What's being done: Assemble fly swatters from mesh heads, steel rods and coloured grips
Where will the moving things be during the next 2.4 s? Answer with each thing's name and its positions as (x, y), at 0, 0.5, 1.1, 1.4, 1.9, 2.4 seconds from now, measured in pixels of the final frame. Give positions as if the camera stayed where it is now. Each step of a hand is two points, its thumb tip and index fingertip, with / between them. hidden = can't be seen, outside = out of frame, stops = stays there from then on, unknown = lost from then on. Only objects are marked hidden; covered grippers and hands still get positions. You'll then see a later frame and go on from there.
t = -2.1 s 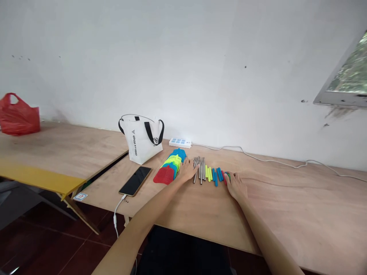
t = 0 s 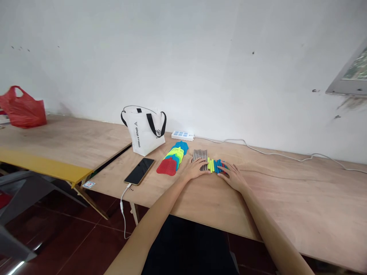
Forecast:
yellow grip: (213, 165) (213, 165) (213, 165) (213, 165) (215, 173) (227, 167)
right hand: (219, 174)/(217, 168) (228, 168)/(224, 162) (226, 172)/(223, 166) (223, 171)/(221, 166) (217, 183)/(213, 180) (230, 175)/(227, 172)

